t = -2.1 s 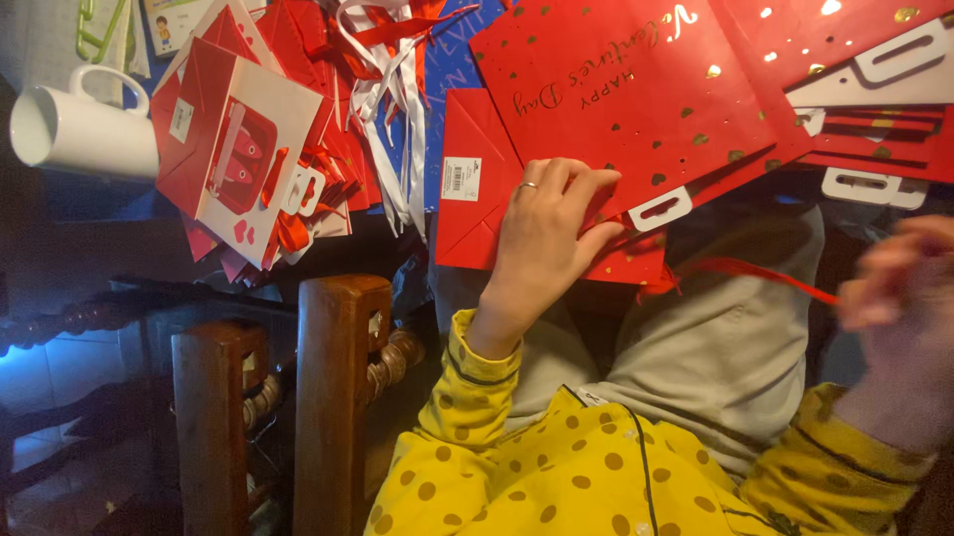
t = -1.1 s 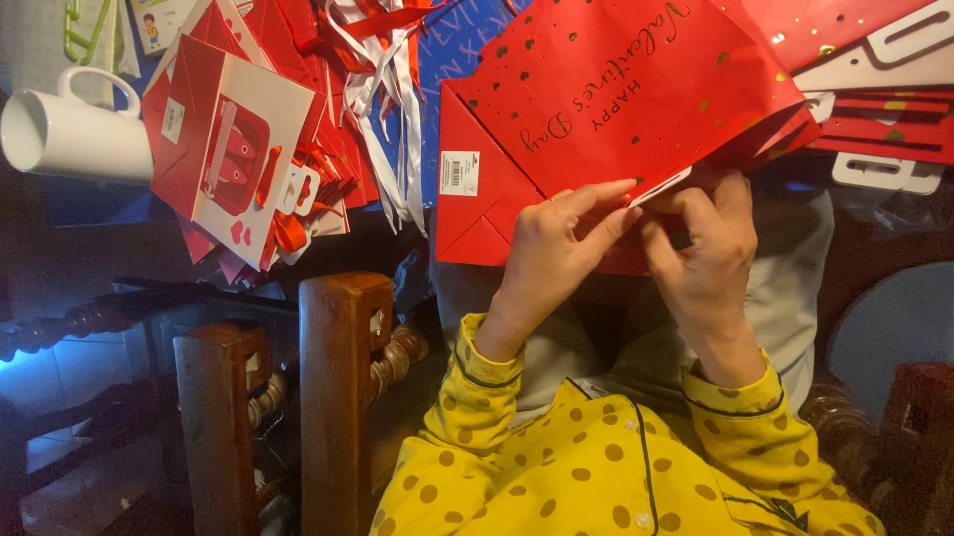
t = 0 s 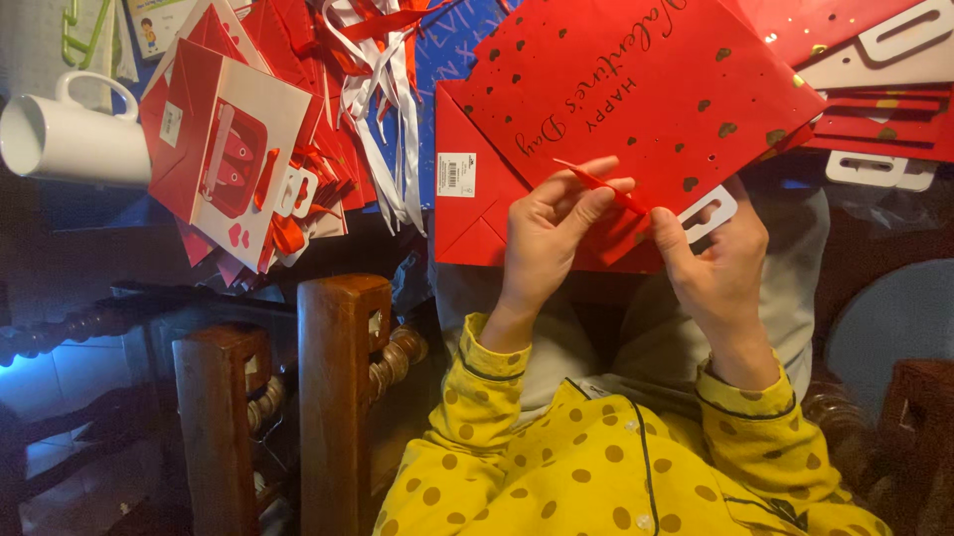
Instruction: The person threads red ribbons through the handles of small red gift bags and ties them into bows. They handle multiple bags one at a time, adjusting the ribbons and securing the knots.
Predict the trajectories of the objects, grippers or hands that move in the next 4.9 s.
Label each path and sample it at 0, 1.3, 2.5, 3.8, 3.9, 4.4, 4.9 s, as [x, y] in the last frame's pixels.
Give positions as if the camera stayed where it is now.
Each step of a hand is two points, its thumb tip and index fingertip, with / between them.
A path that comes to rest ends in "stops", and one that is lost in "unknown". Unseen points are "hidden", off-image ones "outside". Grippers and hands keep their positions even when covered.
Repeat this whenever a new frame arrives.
red Valentine's gift bag with gold hearts: [638, 116] [627, 116] [574, 152] [575, 153] [577, 152] [587, 152] [600, 146]
red satin ribbon: [608, 189] [652, 200] [625, 223] [761, 185] [762, 187] [760, 169] [744, 187]
left hand: [598, 188]/[608, 159] [664, 190]/[664, 179] [651, 181]/[622, 194] [635, 176]/[624, 172] [637, 200]/[613, 181] [619, 210]/[640, 203] [603, 180]/[623, 151]
right hand: [659, 210]/[671, 190] [673, 217]/[694, 181] [666, 193]/[669, 177] [927, 222]/[900, 216] [927, 224]/[899, 217] [922, 225]/[904, 210] outside/[929, 205]

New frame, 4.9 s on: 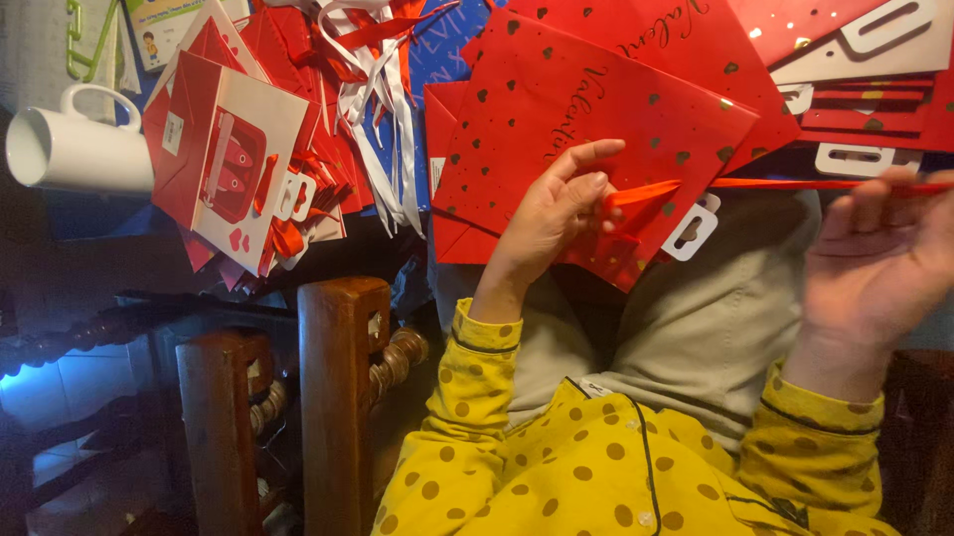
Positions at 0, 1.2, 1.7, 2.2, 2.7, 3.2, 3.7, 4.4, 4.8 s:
red Valentine's gift bag with gold hearts: [593, 146] [587, 129] [612, 135] [642, 146] [569, 132] [553, 89] [221, 141] [229, 166] [229, 166]
red satin ribbon: [738, 183] [625, 169] [645, 190] [686, 215] [604, 165] [635, 170] [262, 174] [258, 195] [258, 195]
left hand: [597, 179]/[616, 151] [612, 226]/[600, 213] [628, 244]/[626, 225] [662, 272]/[663, 246] [611, 226]/[593, 209] [644, 258]/[646, 221] [321, 209]/[312, 180] unknown
right hand: [948, 205]/[923, 197] [637, 240]/[627, 213] [641, 253]/[630, 231] [653, 252]/[661, 235] [717, 234]/[739, 164] [692, 200]/[708, 112] [386, 211]/[376, 136] [585, 209]/[561, 193] [628, 190]/[605, 156]

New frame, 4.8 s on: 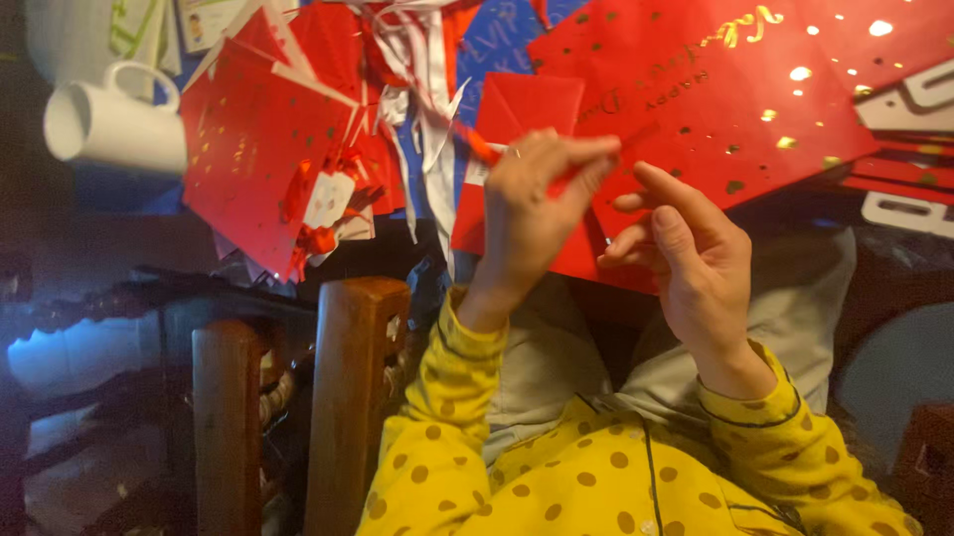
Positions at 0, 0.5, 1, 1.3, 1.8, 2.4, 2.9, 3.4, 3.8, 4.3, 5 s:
red Valentine's gift bag with gold hearts: [701, 97] [701, 97] [702, 108] [692, 109] [700, 113] [698, 128] [744, 145] [607, 180] [609, 180] [606, 175] [593, 180]
red satin ribbon: [480, 146] [743, 228] [738, 261] [675, 256] [682, 266] [668, 240] [678, 238] [635, 259] [589, 252] [620, 259] hidden
left hand: [606, 159]/[604, 142] [663, 250]/[664, 232] [668, 232]/[661, 184] [653, 217]/[654, 197] [662, 228]/[656, 215] [657, 221]/[655, 206] [631, 245]/[622, 234] [601, 256]/[588, 250] [477, 210]/[476, 196] [634, 199]/[633, 182] [669, 228]/[664, 227]
right hand: [667, 217]/[645, 179] [867, 217]/[846, 223] [773, 258]/[763, 245] [703, 226]/[712, 219] [700, 232]/[706, 220] [683, 235]/[680, 216] [744, 229]/[740, 257] [670, 244]/[664, 258] [670, 246]/[665, 244] [665, 254]/[679, 228] [661, 260]/[694, 205]

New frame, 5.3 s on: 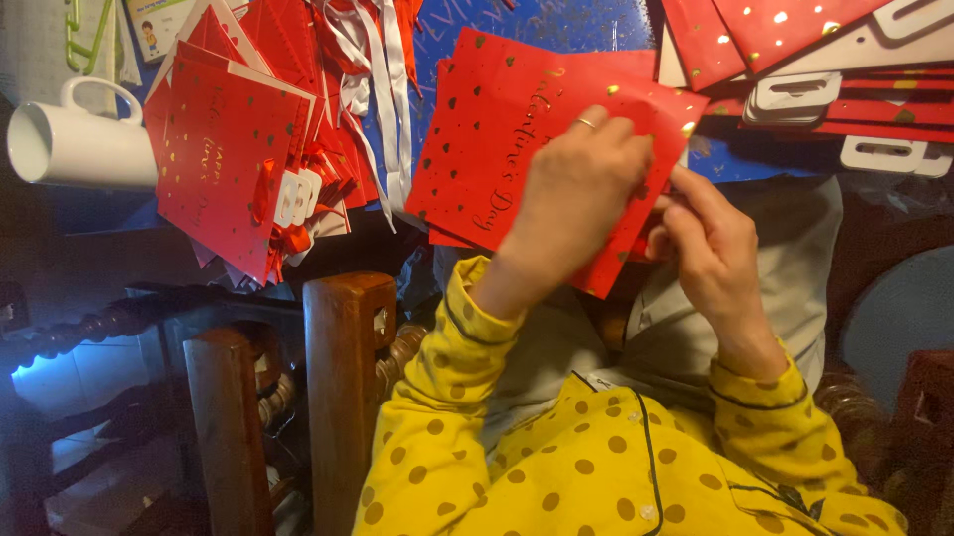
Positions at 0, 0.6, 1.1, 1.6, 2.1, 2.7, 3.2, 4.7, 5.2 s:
red Valentine's gift bag with gold hearts: [559, 156] [559, 155] [569, 152] [572, 156] [581, 156] [582, 153] [582, 146] [556, 108] [654, 101]
red satin ribbon: hidden hidden [608, 154] [649, 168] [658, 191] [724, 183] [776, 167] [694, 171] [697, 185]
left hand: [640, 177]/[632, 170] [643, 174]/[639, 170] [600, 170]/[604, 139] [613, 189]/[595, 137] [578, 205]/[596, 131] [629, 211]/[572, 110] [646, 227]/[621, 151] [606, 182]/[587, 185] [670, 230]/[650, 236]
right hand: [663, 207]/[656, 167] [662, 178]/[661, 161] [671, 180]/[666, 184] [796, 176]/[786, 174] [841, 193]/[833, 188] [904, 207]/[876, 203] [934, 206]/[894, 196] [746, 215]/[743, 169] [689, 178]/[668, 140]

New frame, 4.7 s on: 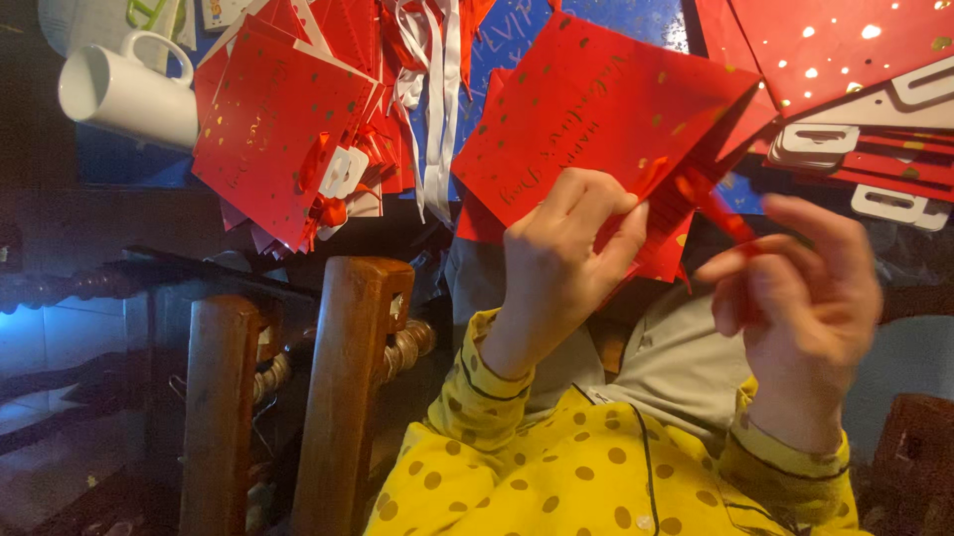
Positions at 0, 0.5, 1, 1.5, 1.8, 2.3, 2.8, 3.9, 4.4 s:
red Valentine's gift bag with gold hearts: [604, 137] [687, 145] [623, 118] [680, 122] [592, 176] [578, 182] [575, 173] [547, 156] [547, 156]
red satin ribbon: [718, 211] [718, 225] [645, 174] [760, 218] hidden hidden hidden hidden hidden
left hand: [643, 209]/[627, 208] [700, 257]/[684, 259] [643, 216]/[627, 212] [639, 267]/[626, 243] [582, 241]/[579, 227] [599, 193]/[601, 162] [680, 266]/[662, 166] [631, 224]/[613, 151] [640, 204]/[629, 152]
right hand: [763, 256]/[763, 216] [705, 221]/[688, 184] [707, 275]/[709, 232] [756, 214]/[771, 196] [682, 262]/[648, 240] [773, 250]/[765, 247] [647, 268]/[643, 245] [563, 170]/[565, 158] [735, 289]/[754, 281]

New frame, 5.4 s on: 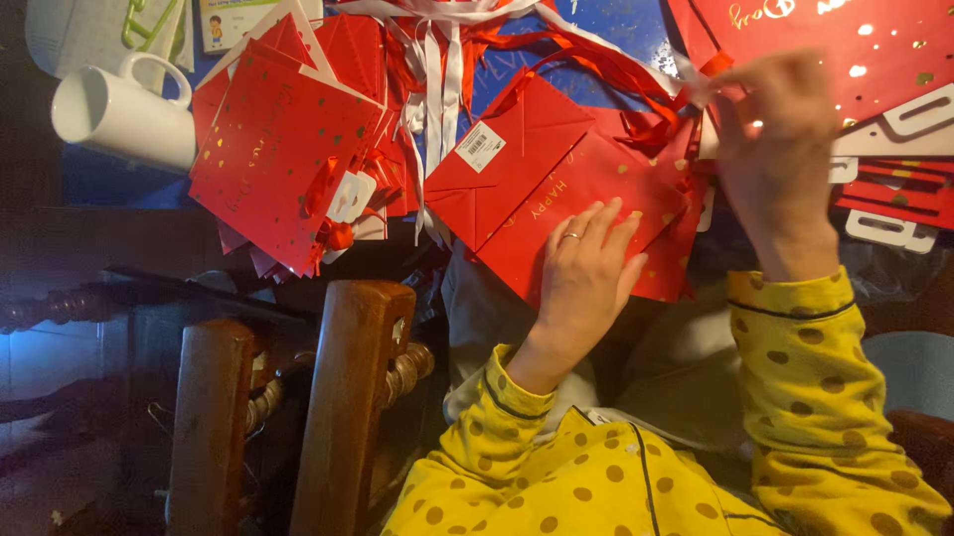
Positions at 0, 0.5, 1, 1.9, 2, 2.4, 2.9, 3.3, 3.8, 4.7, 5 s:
bunch of red and white ribbons: [678, 92] [638, 102] [586, 146] stops
red satin ribbon: hidden hidden hidden [596, 280] [592, 290] [595, 283] [585, 257] [569, 267] [576, 258] [565, 271] [617, 263]
left hand: [640, 261]/[634, 214] [643, 258]/[636, 217] [620, 289]/[615, 220] [587, 262]/[590, 243] [589, 265]/[593, 246] [583, 275]/[584, 260] [583, 267]/[576, 235] [540, 257]/[537, 255] [551, 241]/[552, 242] [571, 245]/[562, 225] [624, 232]/[628, 206]
right hand: [718, 102]/[718, 92] [696, 113]/[692, 107] [922, 344]/[942, 337] [609, 286]/[616, 275] [609, 286]/[617, 274] [607, 281]/[620, 267] [616, 274]/[618, 268] [613, 270]/[621, 263] [617, 270]/[679, 201] [616, 264]/[655, 200] [634, 255]/[697, 188]

